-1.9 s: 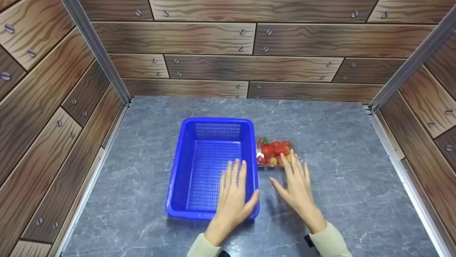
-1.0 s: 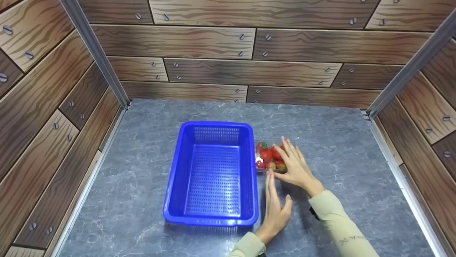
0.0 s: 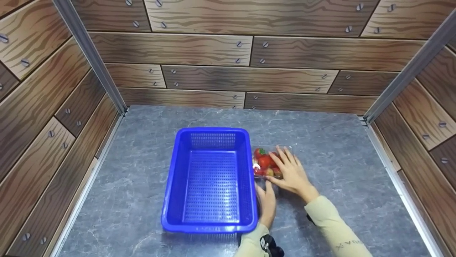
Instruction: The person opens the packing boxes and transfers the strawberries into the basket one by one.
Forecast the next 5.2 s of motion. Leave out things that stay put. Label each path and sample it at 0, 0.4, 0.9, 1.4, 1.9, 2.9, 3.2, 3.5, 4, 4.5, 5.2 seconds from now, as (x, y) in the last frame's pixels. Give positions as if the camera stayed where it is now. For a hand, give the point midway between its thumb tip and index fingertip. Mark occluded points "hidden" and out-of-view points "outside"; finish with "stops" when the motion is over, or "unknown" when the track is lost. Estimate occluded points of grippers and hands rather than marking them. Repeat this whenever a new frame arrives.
right hand: (274, 167) (276, 171) (275, 169) (274, 168) (274, 169) (274, 165) (274, 162) (276, 159) (287, 144) (301, 138) (297, 148)

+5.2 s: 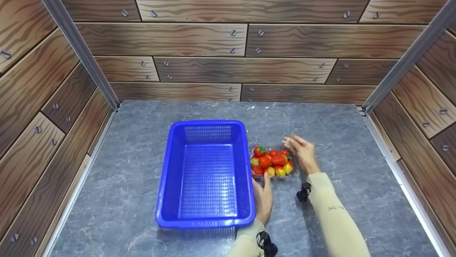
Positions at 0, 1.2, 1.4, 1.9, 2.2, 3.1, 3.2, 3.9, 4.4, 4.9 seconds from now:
right hand: (295, 140) (295, 145) (299, 145) (305, 151) (307, 152) (284, 160) (283, 161) stops

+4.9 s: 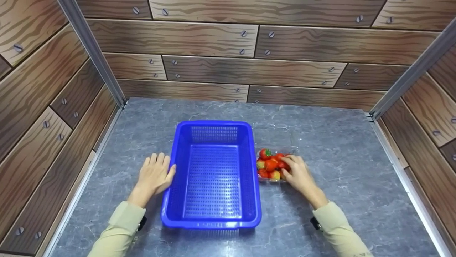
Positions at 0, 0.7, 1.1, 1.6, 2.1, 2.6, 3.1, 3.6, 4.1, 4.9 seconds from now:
long strawberry with green stem: (284, 165) (283, 164) (288, 157) (268, 140) (236, 131) (211, 137) (202, 157) (203, 164) (202, 167) (206, 168)
right hand: (286, 166) (287, 166) (289, 158) (271, 144) (240, 134) (216, 141) (210, 160) (212, 167) (210, 165) (221, 148)

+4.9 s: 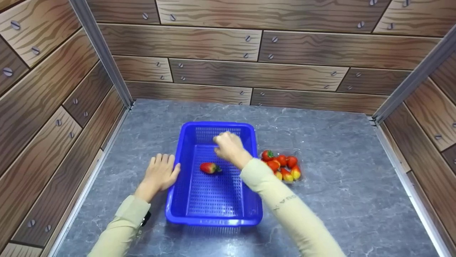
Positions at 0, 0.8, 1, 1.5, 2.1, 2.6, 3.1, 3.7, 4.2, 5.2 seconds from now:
round strawberry with green leaves: (267, 156) (267, 156) (267, 156) (267, 156) (267, 156) (266, 154) (264, 154) (266, 153) (261, 136) (229, 164)
right hand: (224, 149) (269, 133) (277, 141) (283, 158) (279, 161) (270, 158) (271, 160) (272, 157) (267, 142) (237, 168)

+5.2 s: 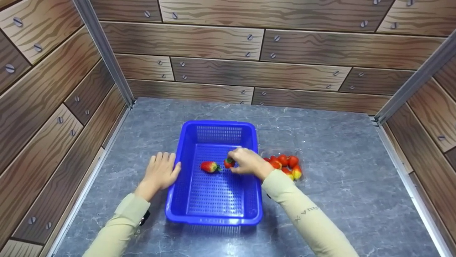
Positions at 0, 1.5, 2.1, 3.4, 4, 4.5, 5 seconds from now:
round strawberry with green leaves: (229, 163) (227, 169) (229, 172) stops
plump red strawberry: (275, 164) (275, 164) hidden (275, 167) (276, 164) (278, 156) (249, 146)
right hand: (238, 168) (232, 167) (254, 144) (279, 171) (281, 167) (283, 160) (266, 152)

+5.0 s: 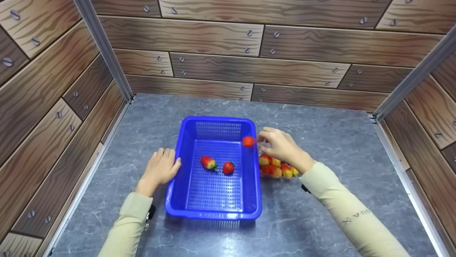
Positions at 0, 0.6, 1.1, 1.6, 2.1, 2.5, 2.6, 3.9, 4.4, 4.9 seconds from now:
plump red strawberry: (248, 142) (202, 139) stops
small red strawberry: (265, 169) (265, 169) (265, 169) (265, 169) (264, 168) (264, 168) (265, 167) (246, 137) (220, 137) (218, 147)
right hand: (264, 148) (261, 151) (271, 160) (270, 171) (269, 171) (271, 171) (271, 171) (253, 142) (228, 142) (227, 151)

